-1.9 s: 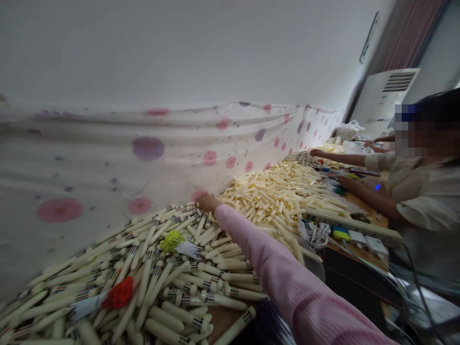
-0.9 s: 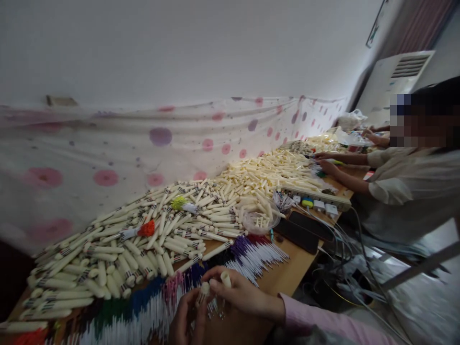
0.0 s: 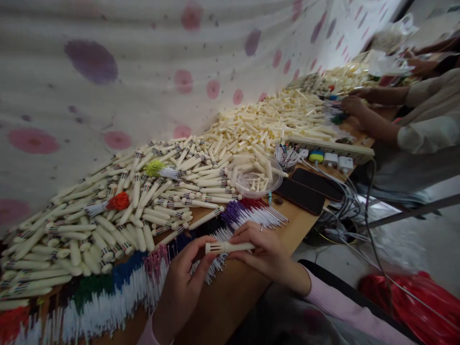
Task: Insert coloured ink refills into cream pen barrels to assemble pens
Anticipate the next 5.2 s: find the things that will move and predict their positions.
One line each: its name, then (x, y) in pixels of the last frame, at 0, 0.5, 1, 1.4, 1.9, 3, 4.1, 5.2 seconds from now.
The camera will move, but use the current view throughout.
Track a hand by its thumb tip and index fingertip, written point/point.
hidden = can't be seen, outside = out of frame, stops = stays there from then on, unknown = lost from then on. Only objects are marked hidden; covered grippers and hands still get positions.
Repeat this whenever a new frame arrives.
cream slotted pen barrel: (229, 247) (229, 251) (232, 255) (233, 255) (227, 264) (200, 268) (204, 272) (210, 271)
left hand: (212, 251)/(213, 241) (216, 256)/(221, 246) (217, 256)/(217, 249) (219, 257)/(220, 249) (222, 265)/(225, 253) (180, 265)/(187, 264) (181, 257)/(187, 268) (186, 270)/(195, 269)
right hand: (229, 258)/(230, 246) (229, 257)/(229, 250) (231, 267)/(231, 254) (233, 269)/(232, 255) (231, 259)/(236, 265) (195, 282)/(192, 269) (201, 287)/(196, 262) (204, 283)/(196, 275)

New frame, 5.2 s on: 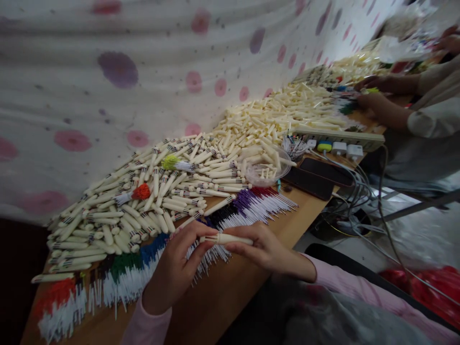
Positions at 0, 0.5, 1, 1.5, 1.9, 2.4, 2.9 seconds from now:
left hand: (209, 239)/(217, 237) (208, 243)/(214, 244) (212, 239)/(216, 234) (216, 247)/(223, 243) (215, 235)/(213, 246) (212, 243)/(215, 241) (215, 249)/(218, 236)
right hand: (226, 246)/(217, 245) (227, 249)/(219, 244) (229, 249)/(222, 234) (229, 242)/(229, 262) (227, 256)/(220, 246) (227, 251)/(219, 247) (226, 250)/(220, 251)

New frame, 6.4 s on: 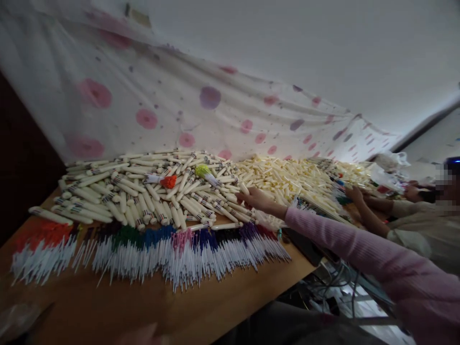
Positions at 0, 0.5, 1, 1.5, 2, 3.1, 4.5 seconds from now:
cream slotted pen barrel: hidden hidden (233, 209) (248, 263) (255, 264) (265, 254) (267, 254)
bundle of yellow-tipped refills: (206, 174) (205, 172) (221, 214) (229, 265) (234, 268) (248, 262) (249, 263)
smaller bunch of yellow-tipped refills: hidden hidden hidden hidden hidden (228, 264) (222, 274)
right hand: (235, 195)/(239, 205) (205, 174)/(206, 170) (212, 226)/(208, 209) (231, 264)/(240, 273) (232, 268)/(231, 261) (240, 255)/(237, 251) (240, 259)/(240, 263)

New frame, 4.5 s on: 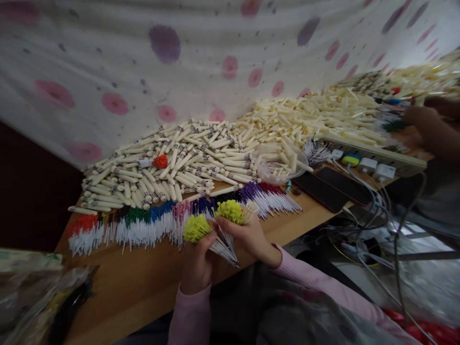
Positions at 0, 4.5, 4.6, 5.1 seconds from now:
cream slotted pen barrel: (251, 210) (237, 203) stops
bundle of yellow-tipped refills: (230, 222) (241, 229) stops
smaller bunch of yellow-tipped refills: (203, 235) (89, 216) (90, 211) (83, 219)
left hand: (214, 230)/(212, 226) (103, 212)/(100, 215) (103, 211)/(100, 215) (94, 219)/(89, 221)
right hand: (216, 220)/(221, 223) (222, 216)/(234, 227) stops

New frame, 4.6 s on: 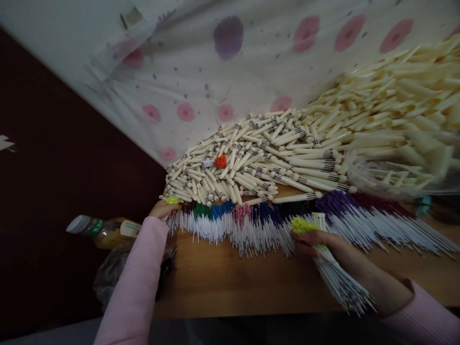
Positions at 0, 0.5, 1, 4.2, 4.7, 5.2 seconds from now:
smaller bunch of yellow-tipped refills: (172, 202) (168, 207) (169, 206) (171, 210) stops
left hand: (179, 203)/(177, 206) (174, 208)/(171, 209) (175, 208)/(172, 208) (176, 213)/(173, 213) (177, 215)/(174, 216) (175, 216)/(172, 218)
right hand: (296, 237)/(312, 255) (296, 236)/(315, 255) (297, 237)/(315, 255) (300, 235)/(318, 252) (300, 235)/(317, 251) (300, 235)/(308, 246)

